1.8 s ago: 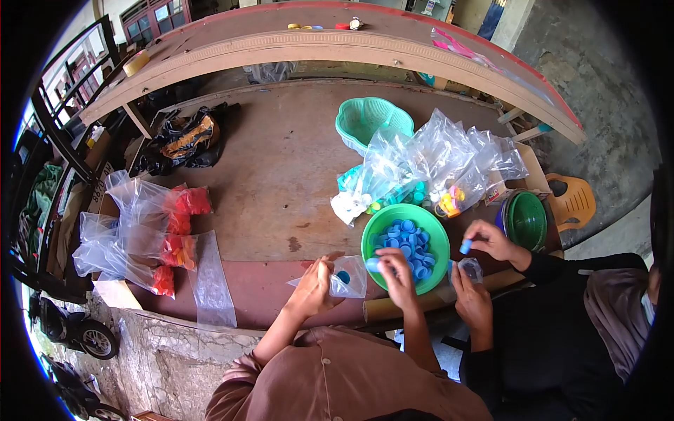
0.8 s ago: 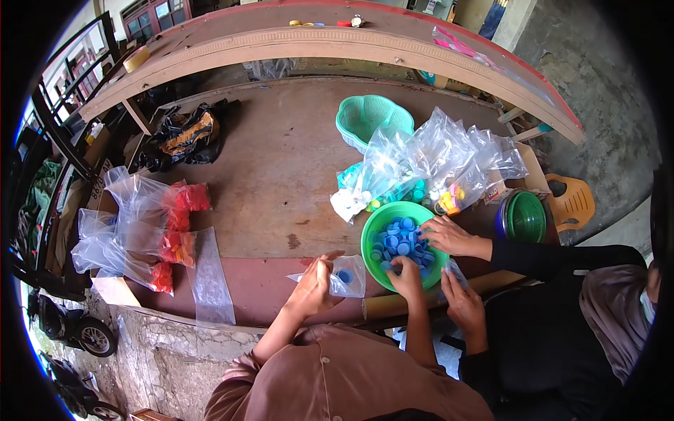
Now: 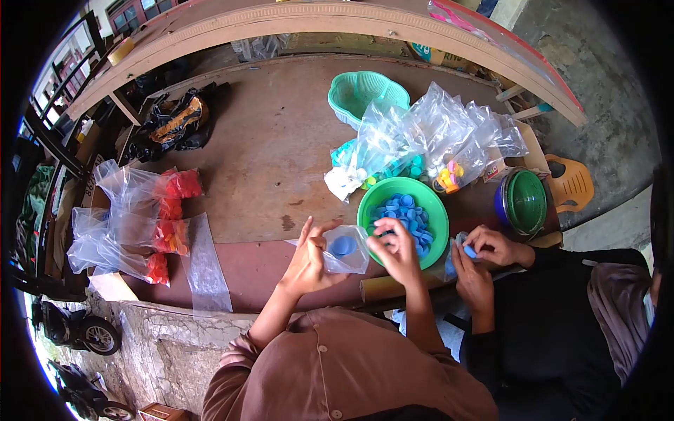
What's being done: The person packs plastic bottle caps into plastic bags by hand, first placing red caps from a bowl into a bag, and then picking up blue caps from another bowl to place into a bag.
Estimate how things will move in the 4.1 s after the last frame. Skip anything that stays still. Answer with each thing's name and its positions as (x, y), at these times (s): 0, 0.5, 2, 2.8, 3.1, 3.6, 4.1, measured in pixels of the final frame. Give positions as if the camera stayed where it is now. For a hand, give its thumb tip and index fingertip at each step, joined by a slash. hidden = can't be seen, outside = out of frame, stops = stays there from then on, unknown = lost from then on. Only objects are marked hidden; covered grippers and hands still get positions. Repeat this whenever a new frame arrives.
clear plastic bag with blue caps: (344, 250) (339, 245) (333, 251) (336, 260) (338, 258) (338, 258) (297, 187)
blue bottle cap: hidden hidden hidden hidden hidden (378, 249) (349, 286)
left hand: (348, 268)/(325, 247) (345, 274)/(321, 238) (316, 253)/(309, 230) (330, 278)/(328, 233) (333, 278)/(333, 232) (347, 274)/(327, 233) (276, 180)/(267, 154)
right hand: (368, 241)/(376, 225) (357, 239)/(357, 216) (352, 261)/(343, 233) (391, 228)/(391, 217) (396, 226)/(398, 219) (383, 258)/(386, 254) (350, 280)/(349, 282)

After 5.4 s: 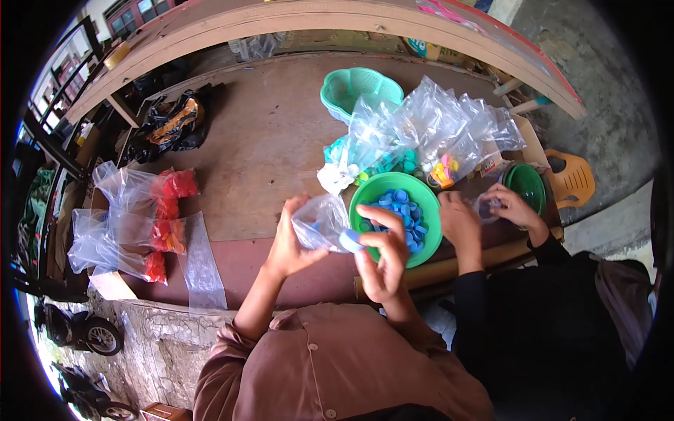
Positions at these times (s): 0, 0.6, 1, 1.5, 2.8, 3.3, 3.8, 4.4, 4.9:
clear plastic bag with blue caps: (321, 224) (321, 243) (334, 251) (334, 249) (338, 250) (339, 251) (336, 253) stops
left hand: (329, 247)/(302, 197) (326, 267)/(303, 222) (333, 271)/(319, 228) (336, 271)/(323, 227) (337, 271)/(324, 226) (338, 272)/(324, 227) (335, 274)/(321, 229) stops
right hand: (356, 249)/(360, 241) (372, 229)/(373, 218) (371, 227)/(378, 220) (336, 248)/(339, 235) (369, 236)/(375, 230) (368, 232)/(371, 215) (375, 231)/(378, 224) (356, 238)/(359, 229) (377, 247)/(381, 243)

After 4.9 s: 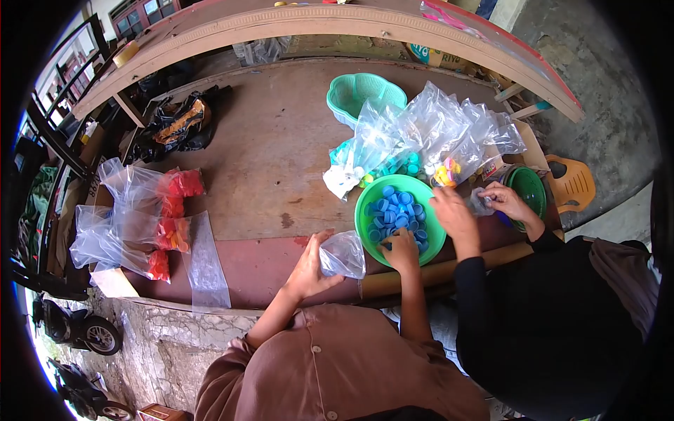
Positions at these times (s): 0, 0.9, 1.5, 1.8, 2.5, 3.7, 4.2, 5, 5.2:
blue bottle cap: hidden hidden (389, 232) (368, 239) hidden hidden hidden hidden hidden
right hand: (381, 247)/(386, 243) (355, 250)/(351, 237) (385, 231)/(387, 227) (359, 242)/(363, 239) (399, 224)/(405, 216) (369, 236)/(369, 226) (382, 227)/(380, 220) (381, 246)/(380, 234) (381, 239)/(381, 232)

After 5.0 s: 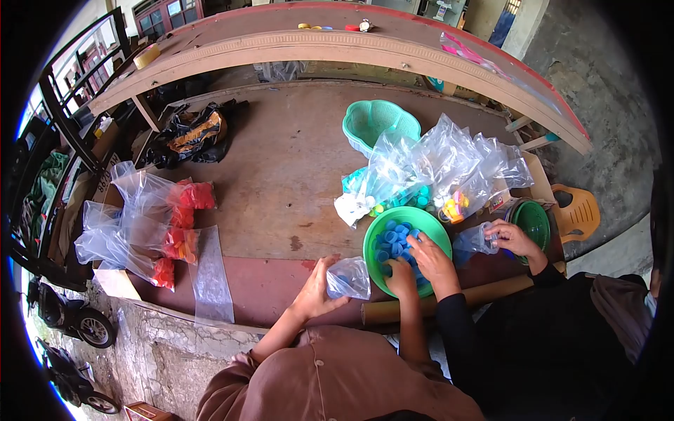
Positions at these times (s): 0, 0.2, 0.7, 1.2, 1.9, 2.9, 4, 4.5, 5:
right hand: (386, 275)/(386, 263) (387, 268)/(388, 261) (395, 258)/(391, 255) (379, 258)/(378, 253) (379, 266)/(384, 258) (382, 257)/(386, 244) (385, 262)/(385, 252) (377, 258)/(375, 247) (389, 263)/(391, 253)

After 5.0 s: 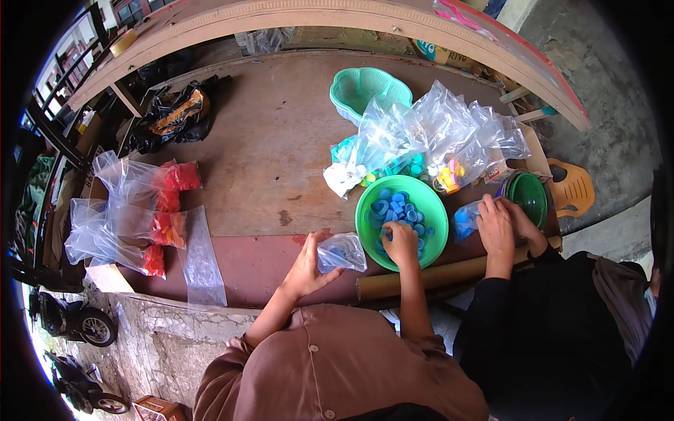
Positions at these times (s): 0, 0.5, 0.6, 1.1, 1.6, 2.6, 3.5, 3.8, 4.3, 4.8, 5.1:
clear plastic bag with blue caps: (341, 254) (342, 253) (342, 253) (343, 253) (341, 253) (342, 254) (340, 254) (339, 254) (335, 259) (322, 259) (328, 258)
blue bottle cap: hidden (390, 234) (391, 233) (373, 232) (358, 247) hidden hidden hidden hidden hidden hidden
left hand: (341, 269)/(325, 231) (341, 268)/(325, 230) (341, 268)/(326, 230) (341, 267)/(328, 231) (340, 267)/(328, 231) (339, 267)/(326, 233) (338, 267)/(325, 233) (336, 267)/(324, 231) (339, 277)/(316, 229) (341, 287)/(327, 244) (313, 290)/(306, 253)
right hand: (383, 235)/(385, 224) (382, 238)/(392, 231) (384, 235)/(396, 230) (375, 232)/(376, 223) (356, 254)/(349, 238) (381, 243)/(384, 227) (384, 240)/(385, 229) (374, 233)/(377, 227) (343, 250)/(341, 243) (326, 267)/(321, 241) (355, 244)/(354, 221)

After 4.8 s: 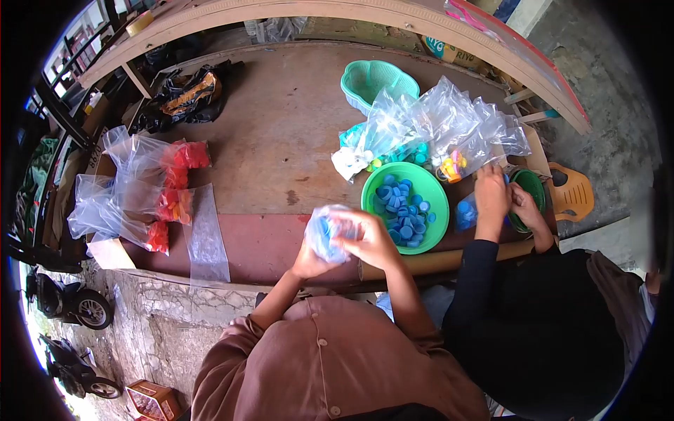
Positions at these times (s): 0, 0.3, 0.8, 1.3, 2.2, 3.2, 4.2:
clear plastic bag with blue caps: (330, 234) (336, 233) (286, 231) (290, 182) (246, 169) (326, 176) (327, 209)
left hand: (346, 264)/(333, 221) (320, 263)/(314, 228) (274, 251)/(269, 215) (209, 222)/(207, 212) (225, 130)/(245, 127) (317, 190)/(333, 162) (319, 207)/(326, 198)
right hand: (334, 239)/(331, 214) (362, 221)/(361, 199) (312, 220)/(310, 205) (288, 170)/(289, 158) (264, 142)/(267, 144) (368, 153)/(345, 151) (348, 182)/(353, 178)

